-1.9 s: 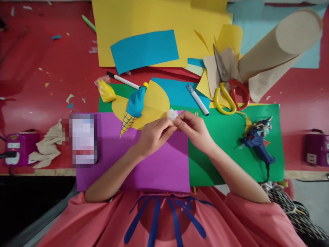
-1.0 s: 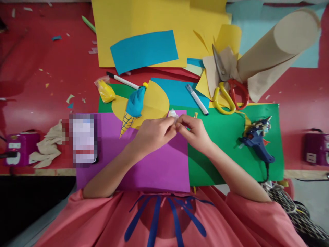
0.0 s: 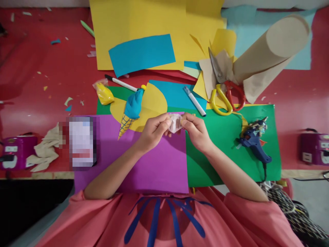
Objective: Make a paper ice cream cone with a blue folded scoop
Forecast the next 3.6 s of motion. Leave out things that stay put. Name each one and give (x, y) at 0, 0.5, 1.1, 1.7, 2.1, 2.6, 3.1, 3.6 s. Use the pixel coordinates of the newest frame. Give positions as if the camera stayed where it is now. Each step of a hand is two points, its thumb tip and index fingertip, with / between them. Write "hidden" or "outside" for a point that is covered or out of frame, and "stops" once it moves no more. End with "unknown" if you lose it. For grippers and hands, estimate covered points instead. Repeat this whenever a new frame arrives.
small clear bag of white clay: (175, 123) (171, 128) (170, 126) (172, 126) (172, 127) (174, 128) (170, 127) (173, 130)
white clay strip: hidden hidden hidden hidden hidden hidden (179, 125) (187, 125)
left hand: (170, 119)/(167, 131) (183, 143)/(181, 118) (180, 130)/(173, 124) (176, 131)/(176, 115) (171, 128)/(174, 115) (172, 127)/(176, 113) (172, 129)/(173, 113) (173, 131)/(176, 124)
right hand: (180, 120)/(181, 130) (181, 125)/(186, 133) (180, 126)/(180, 128) (176, 130)/(174, 121) (174, 132)/(171, 122) (176, 130)/(174, 127) (179, 131)/(176, 123) (182, 127)/(181, 128)

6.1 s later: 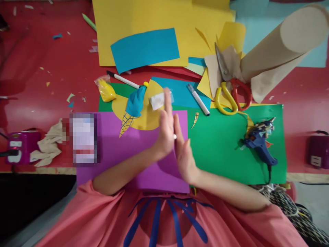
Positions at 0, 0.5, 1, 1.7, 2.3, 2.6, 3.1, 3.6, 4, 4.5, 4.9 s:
white clay strip: (175, 137) (171, 132) (173, 130) (176, 127) (173, 130) (173, 130) (178, 130) (182, 133) (174, 132) (173, 134) (178, 138)
left hand: (166, 115)/(170, 92) (164, 113)/(165, 87) unknown
right hand: (191, 131)/(182, 107) (172, 135)/(172, 110) unknown

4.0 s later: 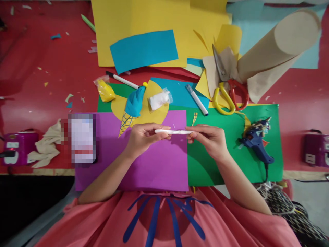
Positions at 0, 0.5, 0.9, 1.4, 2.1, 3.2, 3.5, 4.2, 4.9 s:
white clay strip: (174, 132) (172, 134) (178, 138) (175, 147) (174, 139) (186, 107) (182, 106) (169, 121) (168, 123)
paper ice cream cone with blue scoop: (132, 108) (132, 108) (132, 108) (132, 108) (131, 107) (171, 111) (167, 114) (162, 112) (162, 112)
left hand: (168, 133)/(169, 129) (168, 135)/(169, 128) (166, 137)/(168, 131) (166, 144)/(170, 136) (134, 117)/(129, 113) (173, 125)/(170, 116) (162, 114)/(172, 118) (162, 110)/(164, 109) (159, 110)/(163, 109)
right hand: (189, 134)/(186, 128) (183, 142)/(180, 132) (180, 141)/(175, 136) (187, 140)/(165, 148) (179, 142)/(171, 139) (166, 113)/(182, 113) (165, 116)/(180, 113) (172, 124)/(169, 125) (169, 126)/(170, 129)

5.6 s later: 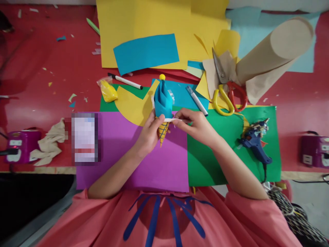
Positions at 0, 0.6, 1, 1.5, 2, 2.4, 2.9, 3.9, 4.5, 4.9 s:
white clay strip: (170, 120) (165, 119) (163, 119) (165, 118) (169, 117) (169, 119) (168, 119) (165, 119) stops
left hand: (165, 113)/(165, 109) (159, 106)/(168, 112) (155, 106)/(164, 107) (161, 108)/(165, 106) (156, 107)/(165, 109) (156, 106)/(167, 112) (156, 108)/(169, 111) (158, 109)/(166, 111) (162, 114)/(164, 116) (157, 110)/(167, 115)

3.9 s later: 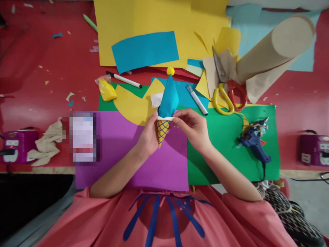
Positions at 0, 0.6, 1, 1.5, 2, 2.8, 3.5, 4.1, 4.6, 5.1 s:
white clay strip: (165, 119) (163, 120) (164, 120) (164, 121) (163, 121) (167, 122) (170, 123) (176, 114) stops
paper ice cream cone with blue scoop: (166, 109) (164, 109) (163, 110) (164, 110) (167, 112) (169, 110) (171, 112) (179, 108) stops
left hand: (158, 108)/(166, 110) (162, 113)/(163, 115) (156, 109)/(167, 115) (153, 105)/(166, 114) (156, 109)/(169, 114) (172, 123)/(161, 96) (163, 119)/(164, 98) (171, 134)/(171, 112) (175, 140)/(173, 118) (172, 137)/(169, 112)
right hand: (172, 119)/(174, 118) (170, 124)/(171, 122) (172, 121)/(173, 121) (169, 121)/(176, 118) (170, 120)/(166, 113) (172, 117)/(165, 112) (174, 115)/(166, 109) (182, 111)/(176, 110) stops

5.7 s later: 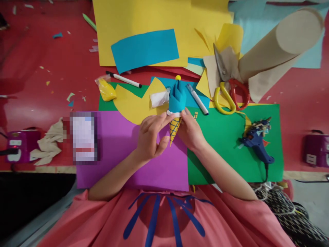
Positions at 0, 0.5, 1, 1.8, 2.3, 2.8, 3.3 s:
left hand: (170, 139)/(167, 116) (173, 139)/(171, 117) (173, 137)/(170, 113) (176, 137)/(174, 112) (176, 138)/(172, 112) (174, 137)/(173, 111) (175, 139)/(175, 116)
right hand: (181, 109)/(176, 108) (182, 109)/(177, 103) (184, 109)/(177, 98) (182, 110)/(178, 98) (183, 110)/(178, 100) (185, 108)/(177, 97) (183, 109)/(181, 94)

